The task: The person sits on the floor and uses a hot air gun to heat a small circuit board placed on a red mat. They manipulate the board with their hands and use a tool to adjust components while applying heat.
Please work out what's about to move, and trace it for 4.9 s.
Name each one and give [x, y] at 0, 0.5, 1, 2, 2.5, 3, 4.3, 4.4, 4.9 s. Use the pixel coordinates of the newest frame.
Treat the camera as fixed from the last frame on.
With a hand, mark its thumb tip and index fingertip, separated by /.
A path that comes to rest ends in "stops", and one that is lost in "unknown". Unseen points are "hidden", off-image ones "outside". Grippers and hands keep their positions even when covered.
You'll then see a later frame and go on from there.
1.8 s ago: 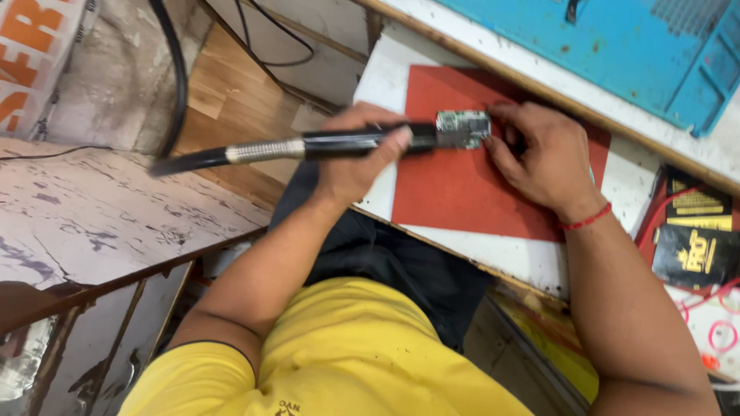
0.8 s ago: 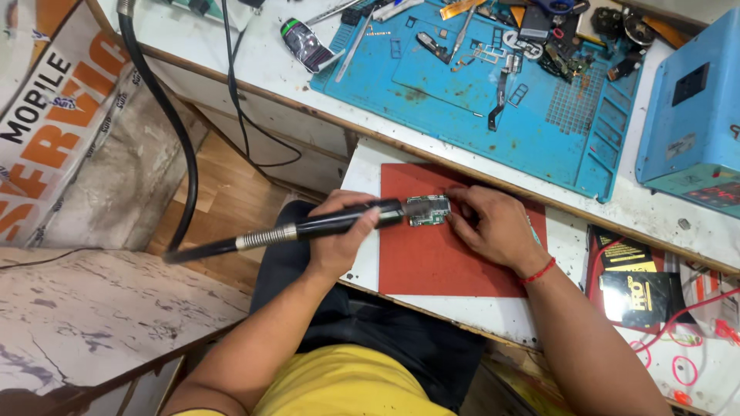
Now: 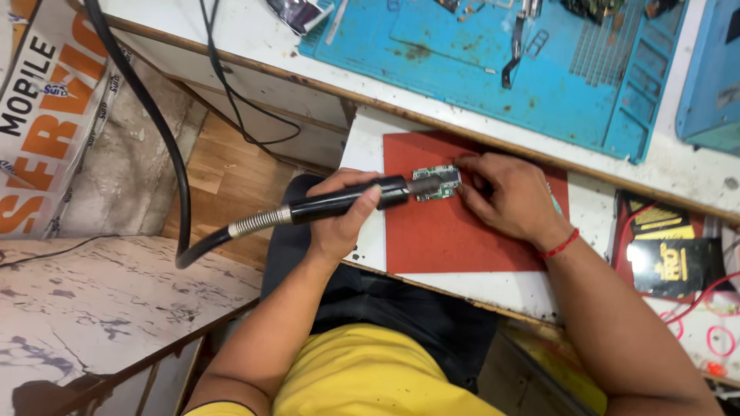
black hot air gun: [335, 203] [337, 205] [338, 206] [332, 192] [328, 195] [333, 196] [333, 207] [323, 192] [331, 193]

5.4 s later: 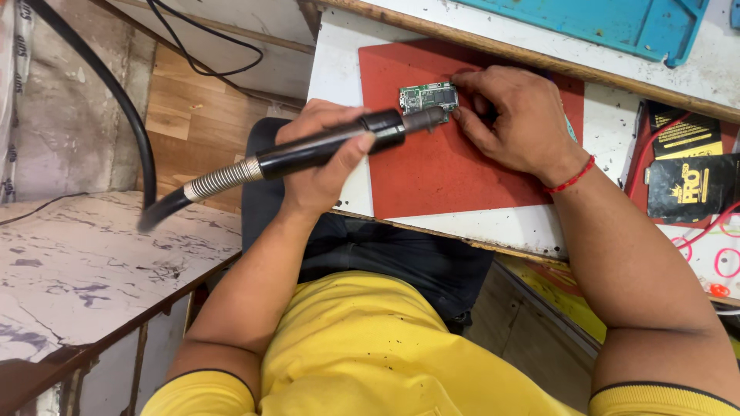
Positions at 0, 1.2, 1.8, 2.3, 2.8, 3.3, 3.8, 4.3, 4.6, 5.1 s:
left hand: [366, 132]/[357, 112] [355, 129]/[345, 112] [370, 152]/[367, 137] [367, 145]/[365, 132] [356, 141]/[350, 126] [362, 139]/[356, 122] [370, 145]/[362, 126] [361, 142]/[353, 126] [350, 121]/[339, 104] [360, 123]/[350, 106]

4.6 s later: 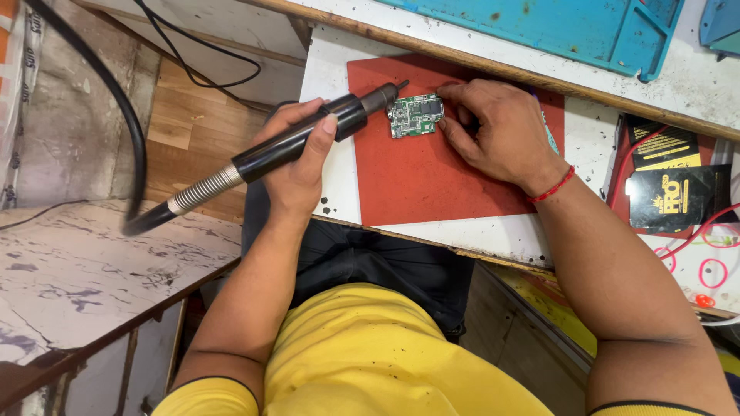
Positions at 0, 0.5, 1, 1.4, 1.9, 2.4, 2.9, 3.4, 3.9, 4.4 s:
black hot air gun: [289, 143] [297, 140] [293, 137] [309, 153] [295, 144] [297, 144] [298, 146] [301, 144] [301, 153] [292, 149]
left hand: [332, 123]/[322, 105] [342, 125]/[332, 108] [332, 119]/[324, 106] [350, 135]/[340, 118] [341, 122]/[328, 106] [343, 131]/[332, 110] [344, 129]/[331, 113] [344, 126]/[336, 111] [340, 137]/[333, 124] [327, 130]/[323, 117]

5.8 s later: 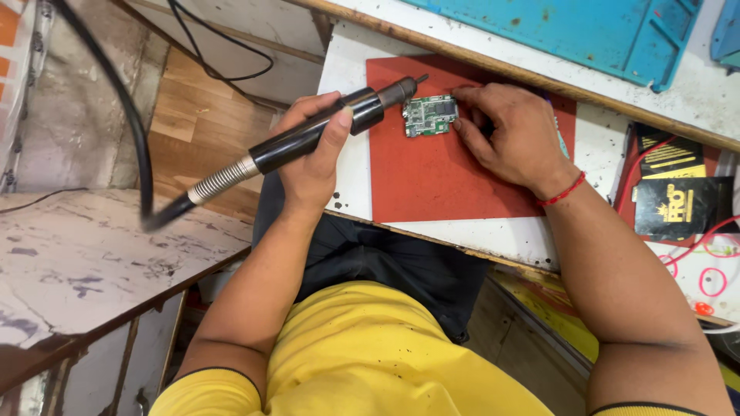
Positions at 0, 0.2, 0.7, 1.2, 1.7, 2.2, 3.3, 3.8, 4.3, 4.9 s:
black hot air gun: [306, 136] [317, 147] [317, 157] [304, 147] [295, 147] [297, 146] [306, 149] [305, 142] [310, 155] [297, 140]
left hand: [351, 119]/[341, 104] [363, 133]/[354, 118] [358, 138]/[351, 125] [346, 140]/[346, 130] [340, 128]/[338, 116] [341, 128]/[337, 113] [352, 135]/[345, 118] [348, 127]/[341, 110] [348, 137]/[343, 120] [345, 130]/[339, 113]
right hand: [459, 121]/[456, 95] [454, 123]/[452, 94] [458, 131]/[455, 100] [461, 137]/[457, 108] [455, 131]/[450, 102] stops

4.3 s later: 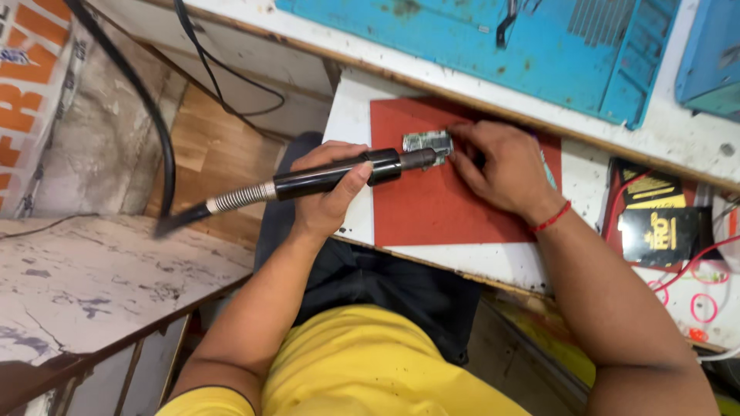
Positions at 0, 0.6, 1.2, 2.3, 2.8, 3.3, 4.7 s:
black hot air gun: [326, 177] [316, 164] [332, 165] [327, 168] [332, 176] [333, 173] [317, 163]
left hand: [360, 162]/[356, 148] [358, 156]/[353, 142] [370, 156]/[360, 137] [374, 164]/[364, 142] [376, 167]/[365, 146] [376, 162]/[364, 142] [360, 152]/[350, 136]

